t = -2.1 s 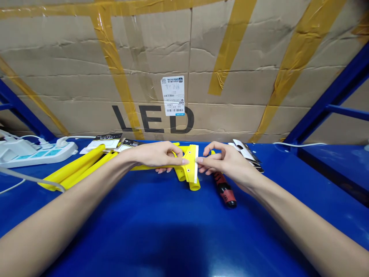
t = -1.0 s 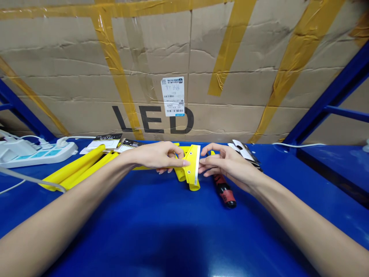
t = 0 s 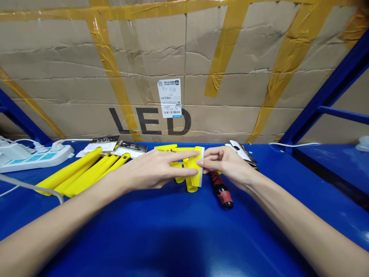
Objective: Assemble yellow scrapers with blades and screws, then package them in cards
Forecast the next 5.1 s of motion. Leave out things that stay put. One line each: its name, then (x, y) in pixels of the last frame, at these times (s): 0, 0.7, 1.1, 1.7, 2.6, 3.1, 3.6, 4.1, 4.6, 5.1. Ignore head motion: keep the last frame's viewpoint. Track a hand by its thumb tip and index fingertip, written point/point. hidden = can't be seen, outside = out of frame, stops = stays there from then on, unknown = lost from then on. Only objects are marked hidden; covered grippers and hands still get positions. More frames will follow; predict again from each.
yellow scraper with blade: (189, 166) (190, 166) (191, 165) (188, 151) (170, 169) (162, 165) (163, 169) (164, 172) (166, 175) (166, 176)
left hand: (169, 170)/(195, 174) (160, 171)/(196, 177) (165, 170)/(193, 174) (178, 163)/(194, 161) (179, 159)/(183, 151) (170, 155)/(171, 146) (174, 158)/(176, 150) (177, 160)/(177, 153) (181, 163)/(181, 155) (182, 164)/(183, 158)
right hand: (193, 169)/(199, 165) (196, 164)/(198, 162) (195, 163)/(200, 161) (209, 144)/(209, 148) (216, 159)/(212, 159) (204, 164)/(200, 166) (208, 172)/(205, 172) (207, 167)/(209, 166) (200, 164)/(205, 164) (196, 164)/(207, 155)

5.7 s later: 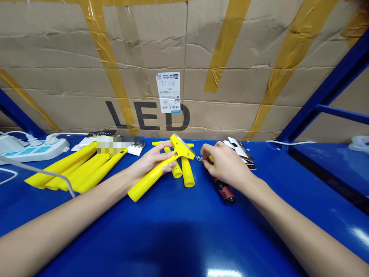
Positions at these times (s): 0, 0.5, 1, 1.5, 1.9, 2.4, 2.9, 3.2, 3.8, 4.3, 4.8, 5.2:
yellow scraper with blade: (162, 167) (162, 168) (164, 170) (167, 175) (167, 176) (168, 178) (170, 177) (166, 173) (164, 170) (152, 170) (151, 175) (151, 177)
red and black screwdriver: (223, 187) (223, 187) (223, 187) (223, 187) (223, 187) (223, 187) (223, 187) (223, 187) (230, 172) (234, 151) (227, 157) (220, 160)
small silver screw: (188, 155) (189, 156) (191, 158) (197, 167) (198, 168) (201, 169) (200, 166) (195, 161) (192, 156) (177, 153) (176, 156) (178, 159)
small silver screw: hidden hidden (199, 155) (187, 154) (187, 155) (190, 157) (188, 154) (184, 150) (181, 145) (165, 145) (165, 148) (166, 150)
left hand: (175, 154)/(174, 146) (176, 155)/(175, 147) (178, 156)/(177, 149) (184, 162)/(183, 154) (186, 165)/(185, 157) (189, 167)/(185, 160) (186, 164)/(187, 156) (182, 160)/(181, 152) (178, 157)/(177, 148) (163, 156)/(163, 146) (166, 159)/(164, 151) (168, 161)/(164, 152)
right hand: (208, 159)/(203, 158) (210, 163)/(201, 162) (201, 154)/(203, 152) (190, 156)/(193, 151) (189, 156)/(192, 150) (190, 160)/(194, 139) (187, 156)/(193, 145) (203, 160)/(217, 157) (221, 166)/(226, 164) (233, 153)/(230, 148) (234, 161)/(233, 153) (229, 163)/(227, 155)

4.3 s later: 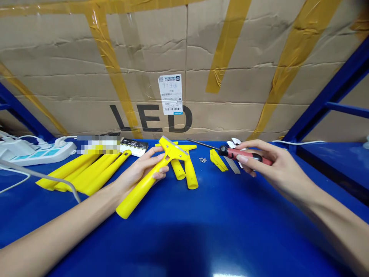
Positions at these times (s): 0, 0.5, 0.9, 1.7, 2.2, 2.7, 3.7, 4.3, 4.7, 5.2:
yellow scraper with blade: (155, 172) (154, 177) (154, 179) (172, 181) (170, 182) (166, 180) (168, 181) (167, 182) (167, 181) (165, 179)
red and black screwdriver: (236, 154) (230, 160) (223, 163) (251, 157) (243, 157) (230, 157) (243, 159) (236, 159) stops
small silver screw: (180, 155) (179, 159) (180, 161) (193, 159) (188, 157) (183, 155) (186, 158) (186, 159) (185, 157) (182, 156)
small silver screw: (168, 147) (167, 150) (168, 152) (184, 150) (180, 149) (176, 148) (178, 151) (178, 151) (177, 150) (175, 148)
left hand: (166, 158)/(165, 149) (169, 162)/(166, 153) (170, 163)/(167, 155) (190, 162)/(179, 153) (189, 162)/(174, 152) (187, 159)/(171, 151) (186, 162)/(172, 154) (185, 162)/(172, 153) stops
right hand: (236, 155)/(233, 150) (238, 163)/(236, 154) (233, 165)/(231, 156) (263, 139)/(258, 148) (254, 153)/(252, 147) (248, 145)/(248, 150) (248, 155)/(248, 146) (253, 143)/(252, 147) (248, 147)/(243, 149) (245, 154)/(245, 148)

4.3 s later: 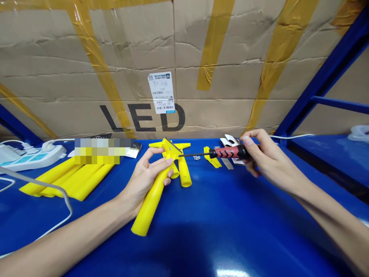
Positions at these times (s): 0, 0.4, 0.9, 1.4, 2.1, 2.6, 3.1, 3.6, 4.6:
yellow scraper with blade: (159, 181) (159, 180) (157, 178) (159, 179) (158, 179) (156, 178) (154, 180) (153, 179) (147, 180)
red and black screwdriver: (223, 153) (220, 154) (219, 151) (221, 154) (220, 154) (217, 155) (216, 156) (215, 156) (219, 141)
small silver screw: (170, 148) (169, 148) (166, 146) (169, 148) (169, 149) (166, 147) (166, 148) (166, 147) (161, 149)
left hand: (176, 159)/(164, 151) (175, 158)/(163, 151) (174, 158)/(162, 150) (176, 158)/(163, 150) (176, 158)/(163, 151) (174, 156)/(162, 149) (174, 157)/(161, 150) (173, 157)/(161, 149) (163, 157)/(157, 151)
right hand: (242, 137)/(243, 142) (238, 142)/(234, 144) (234, 149)/(235, 143) (239, 140)/(239, 147) (239, 141)/(239, 146) (234, 147)/(228, 147) (225, 152)/(224, 154) (221, 154)/(225, 152) (207, 150)/(212, 145)

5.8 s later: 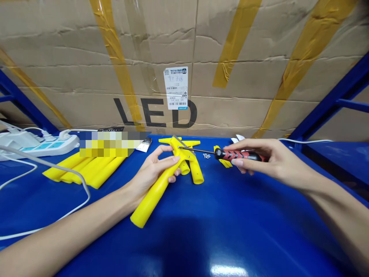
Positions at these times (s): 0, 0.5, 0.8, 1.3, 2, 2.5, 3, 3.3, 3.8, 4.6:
yellow scraper with blade: (162, 179) (165, 177) (169, 175) (164, 174) (162, 171) (154, 167) (155, 167) (153, 169) (155, 173) (156, 175)
red and black screwdriver: (229, 155) (223, 149) (226, 150) (223, 153) (223, 150) (213, 150) (217, 149) (217, 150) (219, 152) (221, 150)
left hand: (183, 158)/(174, 150) (184, 152)/(171, 147) (187, 152)/(173, 147) (185, 152)/(170, 146) (181, 152)/(169, 147) (172, 149)/(161, 144) (174, 148)/(164, 142) (173, 149)/(162, 142) (176, 152)/(164, 144) (178, 153)/(163, 145)
right hand: (231, 161)/(222, 152) (242, 146)/(237, 144) (245, 139)/(242, 146) (240, 151)/(240, 144) (243, 153)/(242, 143) (232, 152)/(229, 145) (236, 153)/(234, 146) (236, 153)/(233, 148) (240, 147)/(233, 149) (242, 150)/(242, 140)

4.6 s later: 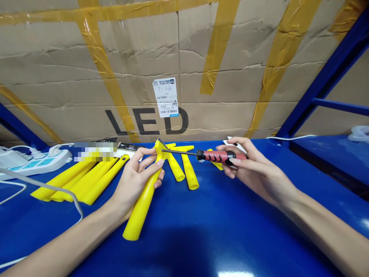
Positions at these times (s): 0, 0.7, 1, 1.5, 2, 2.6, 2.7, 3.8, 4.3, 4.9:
yellow scraper with blade: (149, 185) (150, 189) (151, 190) (151, 189) (151, 188) (154, 191) (153, 192) (154, 189) stops
right hand: (229, 155)/(229, 144) (236, 142)/(230, 150) (232, 148)/(231, 148) (235, 143)/(227, 151) (231, 149)/(226, 148) (231, 148)/(226, 153) (233, 146)/(226, 152) (230, 154)/(228, 150) (227, 152)/(222, 153) (223, 155)/(217, 155)

